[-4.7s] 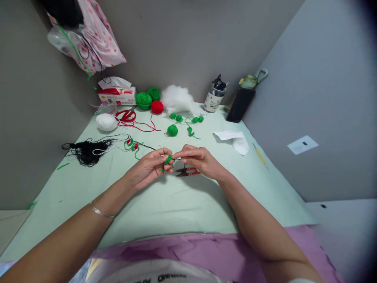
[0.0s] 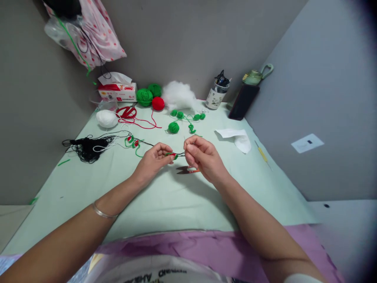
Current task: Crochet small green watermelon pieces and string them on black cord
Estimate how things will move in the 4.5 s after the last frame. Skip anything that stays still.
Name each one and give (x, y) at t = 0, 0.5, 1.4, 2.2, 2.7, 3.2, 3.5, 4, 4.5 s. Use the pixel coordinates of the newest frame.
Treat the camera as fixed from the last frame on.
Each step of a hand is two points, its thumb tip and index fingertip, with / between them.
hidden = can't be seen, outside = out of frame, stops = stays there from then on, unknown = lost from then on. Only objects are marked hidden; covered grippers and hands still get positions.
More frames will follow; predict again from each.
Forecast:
small crocheted watermelon piece: (174, 156) (171, 152) (169, 152) (174, 154) (176, 158) (177, 165) (177, 161) (176, 162) hidden
black cord: (181, 155) (176, 154) (175, 158) (181, 155) (182, 156) (178, 154) (180, 156) (176, 154) (202, 148)
left hand: (176, 157)/(172, 153) (173, 153)/(168, 151) (167, 154)/(168, 154) (172, 153)/(174, 149) (175, 157)/(176, 154) (177, 163)/(178, 160) (176, 160)/(174, 157) (176, 159)/(173, 158) (173, 155)/(170, 156)
right hand: (186, 145)/(185, 150) (182, 154)/(178, 157) (179, 157)/(172, 156) (188, 150)/(181, 153) (189, 153)/(182, 156) (185, 160)/(180, 165) (186, 154)/(180, 158) (183, 156)/(175, 155) (177, 158)/(174, 159)

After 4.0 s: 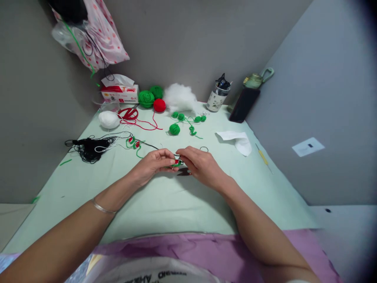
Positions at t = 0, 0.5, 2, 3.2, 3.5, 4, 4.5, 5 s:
small crocheted watermelon piece: (177, 164) hidden (164, 146) (171, 156) (169, 152) stops
red thread snips: (184, 172) (184, 172) (187, 172) (189, 143) (189, 142) (177, 155) stops
black cord: (177, 156) (203, 150) (177, 155) (179, 156) (181, 155) (178, 160) (203, 150) (203, 150)
left hand: (177, 161)/(174, 160) (174, 156)/(171, 157) (165, 147)/(159, 147) (175, 157)/(174, 154) (170, 152)/(170, 150) stops
right hand: (184, 158)/(176, 157) (178, 160)/(175, 160) (193, 167)/(190, 164) (181, 150)/(183, 153) (189, 141)/(184, 148) (178, 154)/(183, 164) (177, 152)/(178, 163) (176, 153)/(178, 163)

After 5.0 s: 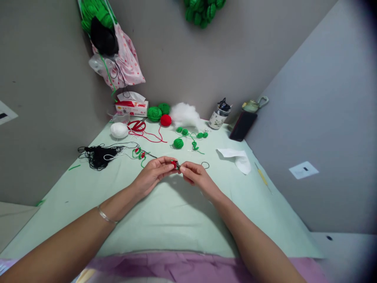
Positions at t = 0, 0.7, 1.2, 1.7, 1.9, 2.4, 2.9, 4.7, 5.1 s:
small crocheted watermelon piece: (176, 165) (177, 167) (177, 167) (175, 168) (172, 161) (161, 153) stops
red thread snips: (181, 168) (183, 169) (186, 166) (185, 168) (188, 166) (180, 180) (173, 191) (178, 191) (178, 191)
black yarn bundle: (99, 156) (99, 156) (99, 156) (99, 156) (99, 156) (99, 156) (89, 154) (104, 162) (104, 162)
black cord: (205, 165) (205, 165) (207, 166) (177, 172) (176, 170) (169, 172) (169, 172) hidden (217, 179)
left hand: (175, 165)/(177, 162) (177, 166)/(178, 162) (178, 167)/(179, 162) (178, 170)/(176, 170) (171, 163)/(170, 161) (122, 135)/(124, 136) (123, 147)/(122, 146) (107, 151)/(109, 154) (112, 159)/(114, 156)
right hand: (181, 167)/(181, 176) (183, 163)/(183, 175) (177, 170)/(181, 172) (180, 170)/(185, 177) (182, 166)/(183, 173) (174, 191)/(175, 189) (171, 188)/(170, 192) unknown

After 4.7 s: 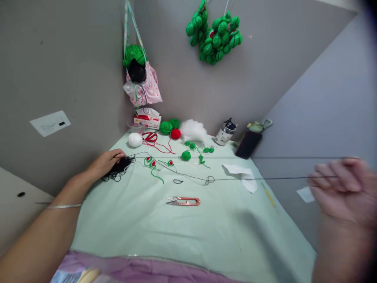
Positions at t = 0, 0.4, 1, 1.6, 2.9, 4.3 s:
red thread snips: (184, 202) (184, 202) (184, 202) (184, 202) (172, 195) (151, 173)
black yarn bundle: (120, 167) (120, 167) (125, 170) (135, 161) (130, 175) (131, 176)
black cord: hidden (223, 194) (214, 187) (192, 171) (209, 184) (209, 184)
left hand: (125, 156)/(125, 160) (128, 164)/(130, 161) (129, 160)/(130, 162) (141, 157)/(141, 153) (138, 167)/(138, 164) (137, 168)/(134, 166)

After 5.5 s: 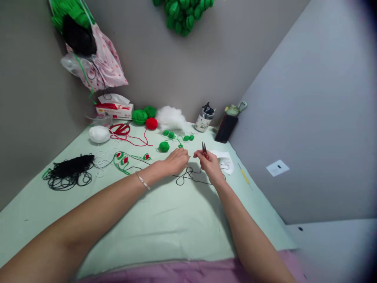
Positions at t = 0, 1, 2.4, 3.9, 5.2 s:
red thread snips: (205, 152) (213, 158) (198, 166) hidden (197, 169)
black cord: (188, 171) (191, 176) (183, 179) (174, 178) (168, 178)
left hand: (187, 162)/(188, 165) (105, 107)/(99, 100) (184, 154)/(182, 159) (159, 160)/(160, 165) (167, 175)/(166, 180)
right hand: (197, 153)/(194, 155) (201, 162)/(200, 164) (193, 167)/(195, 168) (183, 156)/(179, 158) (173, 181)/(170, 183)

